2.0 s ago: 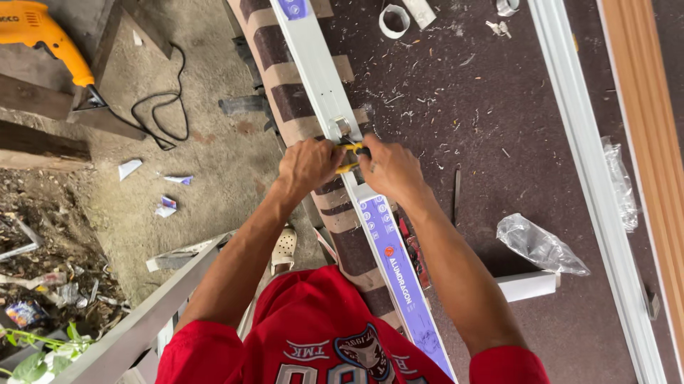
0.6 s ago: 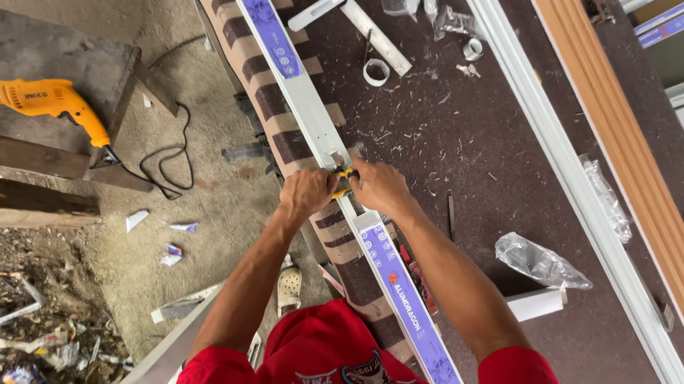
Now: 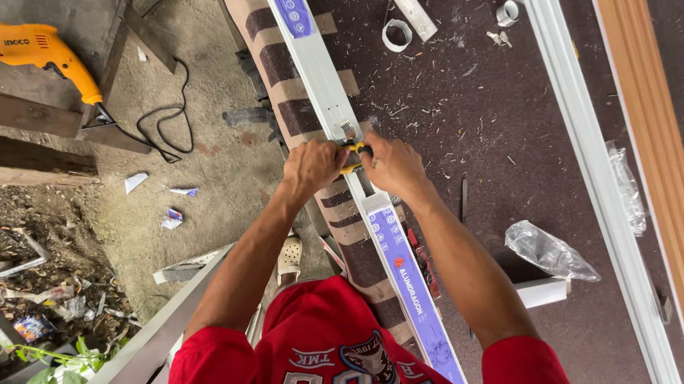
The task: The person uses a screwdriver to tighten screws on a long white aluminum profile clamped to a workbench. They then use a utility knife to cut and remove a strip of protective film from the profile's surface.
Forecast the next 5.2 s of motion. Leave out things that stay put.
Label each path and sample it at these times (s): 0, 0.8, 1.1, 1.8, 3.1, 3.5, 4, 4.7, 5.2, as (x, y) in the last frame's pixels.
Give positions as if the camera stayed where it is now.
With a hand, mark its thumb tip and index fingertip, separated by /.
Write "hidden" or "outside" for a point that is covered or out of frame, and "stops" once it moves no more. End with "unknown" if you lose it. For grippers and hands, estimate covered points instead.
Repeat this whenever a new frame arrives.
yellow-handled pliers: (351, 158) (350, 154) (347, 154) (345, 153) (343, 149) (341, 147) (348, 151) (338, 152) (341, 149)
curled aluminum strip: (348, 130) (348, 123) (348, 129) (344, 128) (342, 120) (339, 119) (343, 117) (346, 128) (344, 119)
left hand: (349, 149)/(329, 164) (346, 145)/(327, 157) (347, 146)/(327, 158) (344, 145)/(326, 160) (344, 139)/(330, 151) (342, 140)/(322, 154) (343, 141)/(329, 155) (344, 146)/(327, 158) (341, 140)/(325, 152)
right hand: (365, 154)/(369, 146) (364, 155)/(366, 143) (364, 154)/(367, 142) (361, 150)/(364, 138) (358, 148)/(361, 135) (355, 146)/(357, 138) (360, 152)/(363, 138) stops

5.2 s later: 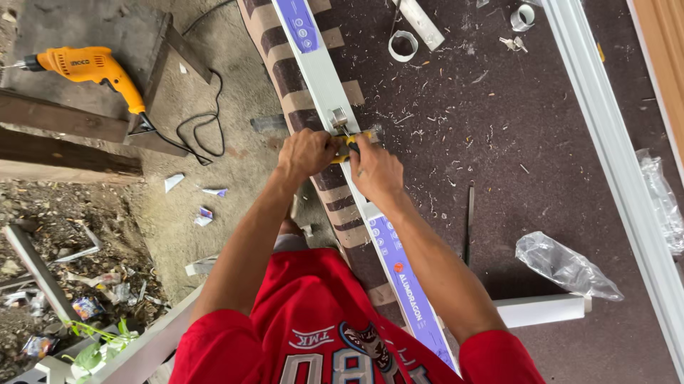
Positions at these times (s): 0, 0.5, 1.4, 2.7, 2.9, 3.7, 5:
yellow-handled pliers: (343, 148) (369, 187) (442, 141) stops
black and yellow screwdriver: (353, 146) (373, 185) (518, 194) stops
curled aluminum strip: (339, 118) (357, 148) hidden hidden hidden hidden (413, 119)
left hand: (339, 138)/(325, 150) (337, 151)/(328, 155) (373, 136)/(371, 118) (361, 161)/(348, 150) (354, 141)/(335, 131) (356, 135)/(346, 129) (328, 146)/(335, 136)
right hand: (352, 151)/(359, 141) (356, 163)/(363, 149) (422, 192)/(437, 186) (369, 196)/(394, 177) (369, 195)/(393, 175) (367, 190)/(391, 175) (447, 236)/(452, 229)

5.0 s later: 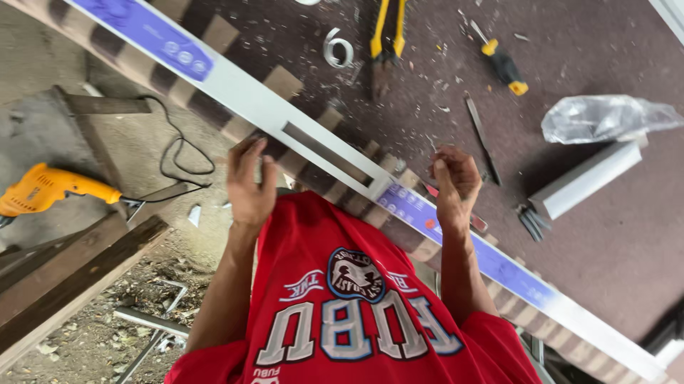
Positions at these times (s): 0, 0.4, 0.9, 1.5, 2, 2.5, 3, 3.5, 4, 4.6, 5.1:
thin dark metal file: (482, 140) (482, 136) (350, 225) (288, 170) (287, 159) (290, 154) (290, 152) (297, 159) (310, 165) (325, 182) (345, 195)
left hand: (265, 156)/(264, 142) (276, 244)/(273, 237) (262, 75)/(259, 68) (281, 74)/(266, 81) (278, 66)/(261, 76) (279, 65)/(262, 75) (277, 64)/(259, 75) (273, 60)/(255, 74) (267, 53)/(251, 70) (261, 56)/(244, 75) (251, 53)/(242, 71)
right hand: (440, 162)/(441, 152) (478, 161)/(497, 148) (342, 210)/(331, 198) (287, 151)/(273, 149) (286, 138)/(273, 137) (289, 134)/(277, 133) (289, 132)/(275, 130) (294, 136)/(281, 135) (305, 144)/(291, 140) (323, 163)/(310, 160) (343, 175)/(329, 172)

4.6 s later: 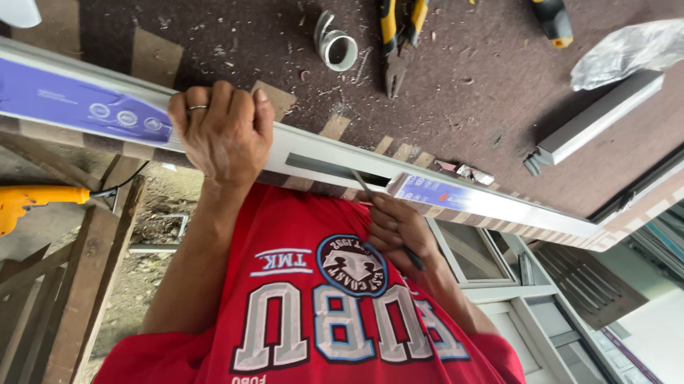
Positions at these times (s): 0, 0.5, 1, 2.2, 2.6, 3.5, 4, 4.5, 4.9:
thin dark metal file: (388, 220) (408, 217) (416, 220) (432, 215) (431, 214) (423, 206) (428, 211) (425, 208) (424, 205)
left hand: (260, 91)/(245, 120) (244, 92)/(239, 116) (243, 98)/(239, 116) (252, 92)/(242, 119) (252, 89)/(243, 115) (251, 86)/(239, 115) (243, 87)/(233, 116) (233, 85)/(229, 113) (236, 83)/(232, 109)
right hand: (380, 200)/(364, 199) (401, 197)/(383, 197) (409, 201)/(393, 201) (423, 196)/(404, 195) (422, 196)/(405, 195) (418, 187)/(400, 186) (419, 187)/(400, 186) (416, 188)/(397, 185) (416, 181)/(396, 177)

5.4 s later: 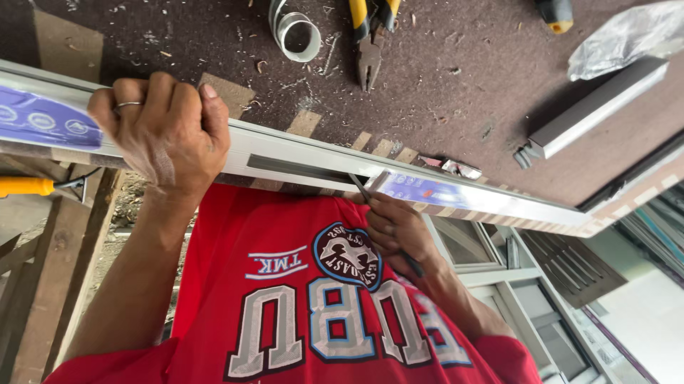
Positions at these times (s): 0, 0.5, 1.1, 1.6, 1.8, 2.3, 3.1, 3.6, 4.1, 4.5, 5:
thin dark metal file: (385, 224) (387, 228) (378, 224) (371, 218) (379, 220) (380, 217) (386, 219) (391, 214) (392, 212) (388, 209) (395, 212)
left hand: (197, 96)/(190, 126) (197, 92)/(190, 122) (199, 91)/(192, 120) (200, 87)/(192, 118) (191, 83)/(183, 110) (193, 78)/(187, 111) (193, 82)/(184, 109) (185, 82)/(180, 107) (182, 77)/(176, 104) (187, 84)/(180, 107) (182, 78)/(174, 108)
right hand: (374, 202)/(355, 201) (372, 201)/(352, 201) (370, 202)/(348, 202) (361, 193)/(343, 195) (364, 193)/(342, 196) (367, 195)/(349, 199) (373, 199)/(352, 201) (386, 196)/(368, 199) (384, 191)/(365, 195) (375, 190)/(359, 193) (386, 193)/(367, 195)

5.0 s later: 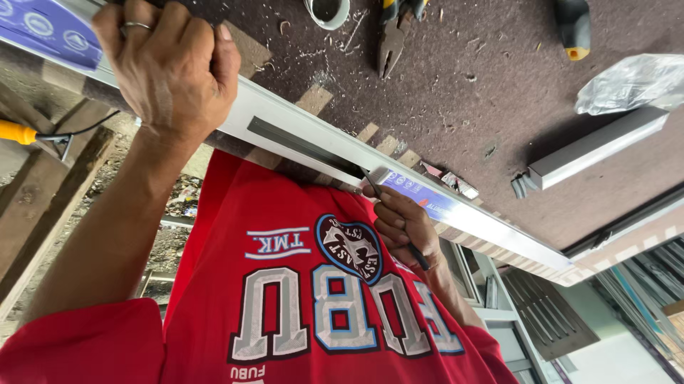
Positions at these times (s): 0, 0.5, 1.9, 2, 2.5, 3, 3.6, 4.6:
thin dark metal file: (394, 219) (399, 220) (363, 204) (363, 206) (365, 208) (365, 207) (360, 203) (355, 199)
left hand: (210, 43)/(194, 72) (204, 42)/(192, 69) (218, 41)/(205, 59) (220, 46)/(207, 63) (225, 42)/(213, 61) (224, 41)/(211, 58) (228, 31)/(213, 52) (230, 30)/(214, 49)
right hand: (389, 199)/(370, 197) (395, 203)/(376, 202) (360, 187)/(343, 186) (356, 180)/(341, 179) (354, 179)/(339, 180) (356, 182)/(338, 181) (354, 181)/(337, 181) (350, 175)/(334, 175)

